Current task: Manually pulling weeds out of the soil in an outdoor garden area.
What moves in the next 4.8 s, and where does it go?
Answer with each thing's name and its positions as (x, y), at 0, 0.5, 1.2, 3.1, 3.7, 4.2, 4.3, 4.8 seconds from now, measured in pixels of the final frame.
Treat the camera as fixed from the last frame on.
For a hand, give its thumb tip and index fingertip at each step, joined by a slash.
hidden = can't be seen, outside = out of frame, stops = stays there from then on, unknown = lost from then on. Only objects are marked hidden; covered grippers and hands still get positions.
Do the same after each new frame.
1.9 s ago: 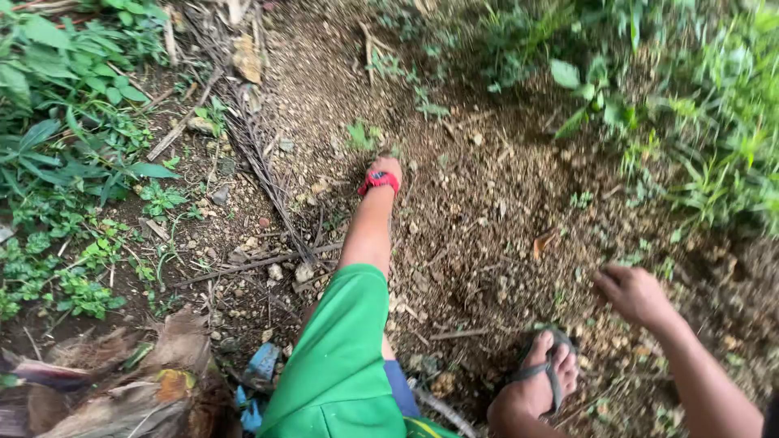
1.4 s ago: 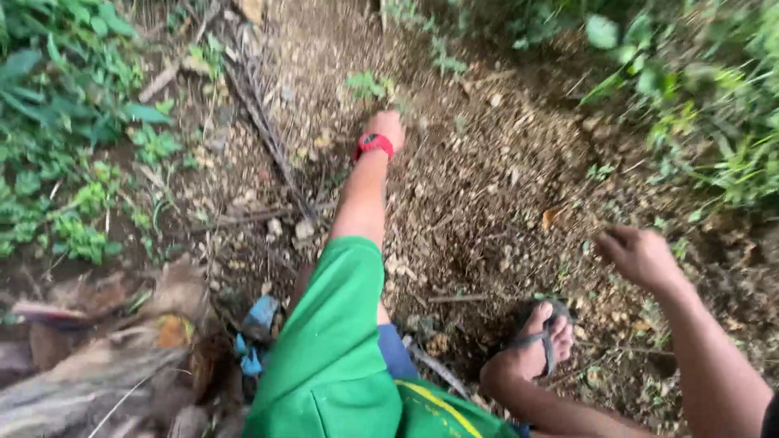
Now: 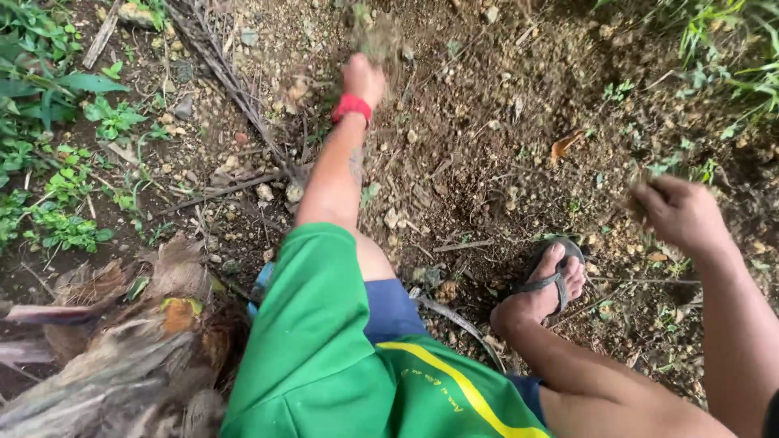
large bunch of grassy weeds: (375, 39) (425, 24) (447, 32) (581, 138) (581, 152) (591, 155) (593, 155) (603, 158)
small handful of weeds: (635, 201) (598, 151) (663, 191) hidden (767, 202) (723, 147) (730, 114) (772, 101)
left hand: (374, 56)/(375, 69) (446, 47)/(440, 42) (460, 54)/(453, 56) (560, 154)/(568, 138) (556, 152)/(562, 147) (558, 154)/(574, 145) (550, 160)/(563, 158) (577, 163)/(576, 155)
right hand: (633, 192)/(630, 204) (595, 159)/(595, 171) (657, 187)/(657, 201) outside (753, 205)/(761, 212) (729, 156)/(729, 157) (737, 143)/(732, 123) (750, 117)/(759, 114)

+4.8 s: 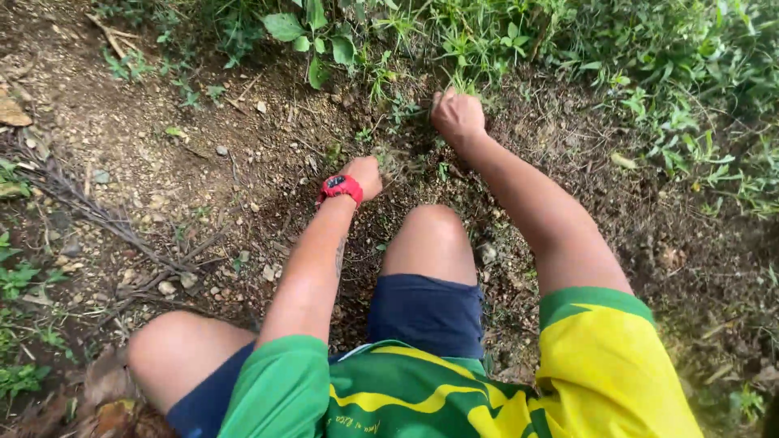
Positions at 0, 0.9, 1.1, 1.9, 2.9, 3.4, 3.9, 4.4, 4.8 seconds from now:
large bunch of grassy weeds: (388, 165) (400, 106) (411, 89) (478, 46) (480, 41) outside outside (512, 17) (498, 31)
small handful of weeds: (456, 88) (519, 73) (583, 51) hidden hidden hidden hidden hidden hidden
left hand: (371, 177)/(371, 171) (382, 127)/(387, 118) (394, 109)/(396, 102) (457, 53)/(453, 56) (467, 63)/(456, 69) outside/(405, 18) (428, 32)/(414, 42) (491, 17)/(484, 40) (471, 35)/(467, 44)
right hand: (451, 102)/(457, 98) (543, 71)/(536, 74) (563, 65)/(558, 70) (536, 102)/(539, 98) (539, 107)/(544, 96) (542, 102)/(549, 89) stops

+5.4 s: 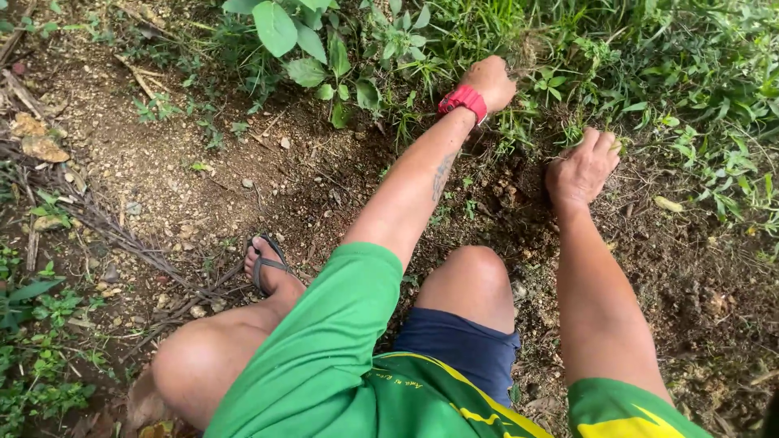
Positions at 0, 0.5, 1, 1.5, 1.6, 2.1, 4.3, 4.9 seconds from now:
large bunch of grassy weeds: (523, 58) (491, 43) (395, 61) (413, 27) (401, 39) (405, 112) (103, 282) (103, 282)
left hand: (503, 84)/(501, 88) (489, 40)/(486, 42) (397, 64)/(400, 78) (391, 3)/(387, 6) (389, 40)/(387, 39) (402, 118)/(395, 131) unknown
right hand: (578, 147)/(584, 134) (574, 146)/(582, 133) (571, 145)/(578, 133) (574, 151)/(579, 142) (573, 152)/(580, 140) (568, 139)/(573, 134) (361, 198)/(360, 166) (373, 202)/(373, 166)

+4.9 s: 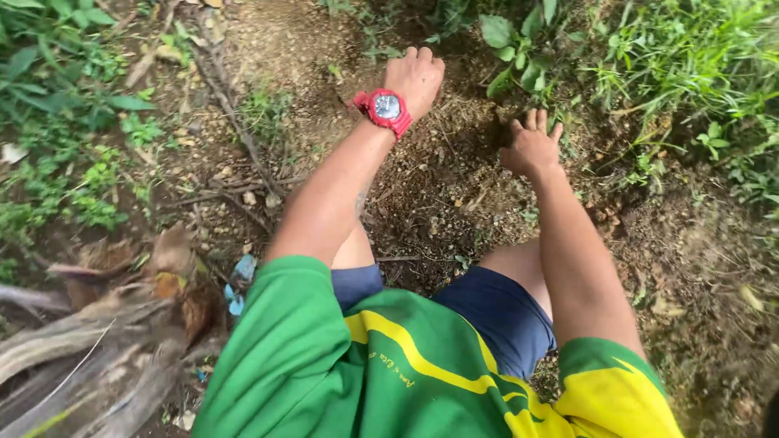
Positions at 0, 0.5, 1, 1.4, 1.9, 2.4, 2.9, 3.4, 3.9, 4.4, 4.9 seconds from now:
weed clump with soil-covered roots: hidden hidden (623, 90) (623, 90) (626, 75) (629, 106) (638, 150) (629, 177) (616, 195) (552, 203) (575, 212)
small bunch of leafy green weeds: hidden hidden hidden hidden hidden hidden (594, 128) (594, 128) (594, 128) (596, 111) (603, 115)
left hand: (424, 79)/(426, 68) (468, 71)/(482, 43) (472, 116)/(494, 76) (464, 129)/(494, 73) (463, 121)/(495, 67) (464, 121)/(495, 67) (468, 122)/(496, 70) (504, 139)/(503, 140) (562, 137)/(561, 137) (551, 118)/(551, 117) (558, 129)/(550, 130)
right hand: (502, 151)/(515, 116) (514, 143)/(544, 104) (529, 149)/(567, 117) (578, 110)/(585, 101) (596, 100)/(598, 111) (640, 111)/(622, 122) (634, 171)/(627, 169) (627, 190)/(627, 204) (598, 196)/(604, 203) (554, 212)/(558, 212) (572, 222)/(568, 223)

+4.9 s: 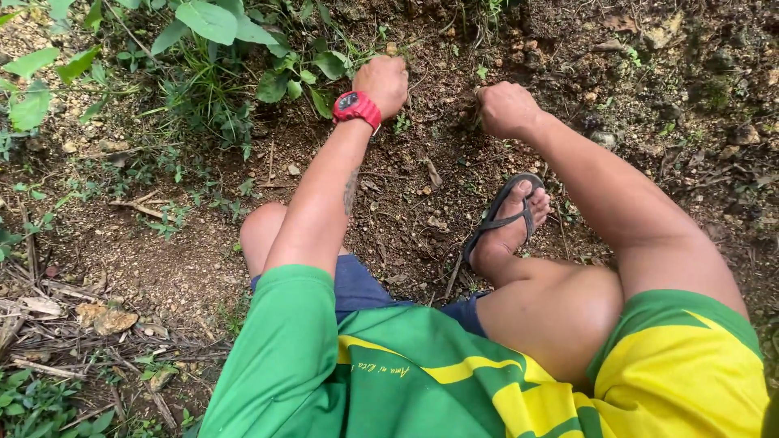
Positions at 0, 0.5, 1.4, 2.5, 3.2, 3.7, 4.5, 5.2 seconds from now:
weed clump with soil-covered roots: (478, 107) (463, 109) (497, 30) (490, 40) (438, 59) (460, 21) (576, 32) (567, 25)
small bunch of leafy green weeds: (371, 56) (377, 78) (350, 77) (361, 75) (329, 76) (353, 59) (511, 14) (506, 22)
left hand: (399, 71)/(397, 79) (401, 100)/(400, 107) (343, 71)/(349, 78) (346, 75)/(361, 65) (323, 80)/(331, 64) (369, 62)/(369, 67) (477, 30)/(479, 20) (466, 37)/(473, 38)
right hand: (495, 107)/(495, 111) (481, 109)/(483, 119) (503, 38)/(513, 29) (498, 42)/(503, 43) (453, 49)/(448, 47) (484, 3)/(487, 5) (577, 34)/(569, 37) (562, 27)/(571, 36)

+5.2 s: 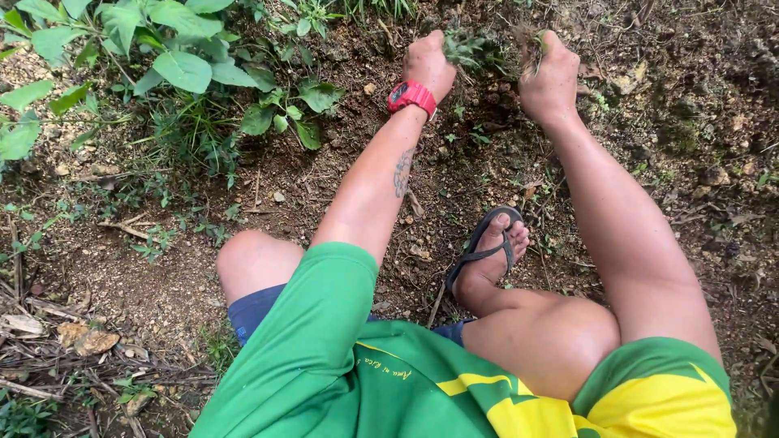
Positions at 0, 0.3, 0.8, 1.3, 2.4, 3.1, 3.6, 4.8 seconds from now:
weed clump with soil-covered roots: (528, 49) (532, 46) (435, 50) (447, 39) (493, 33) hidden hidden (349, 58)
small bunch of leafy green weeds: (461, 50) (427, 40) (344, 34) (338, 82) (321, 91) (339, 72) (336, 80) (318, 73)
left hand: (436, 55)/(444, 55) (417, 55)/(420, 49) (364, 38)/(341, 33) (359, 79)/(336, 74) (341, 92)/(322, 92) (358, 77)/(340, 65) (354, 84)/(346, 81) (336, 69)/(326, 50)
right hand: (528, 48)/(537, 56) (539, 50)/(540, 58) (434, 54)/(461, 41) (468, 26)/(475, 38) (527, 23)/(511, 19) (579, 5)/outside unknown

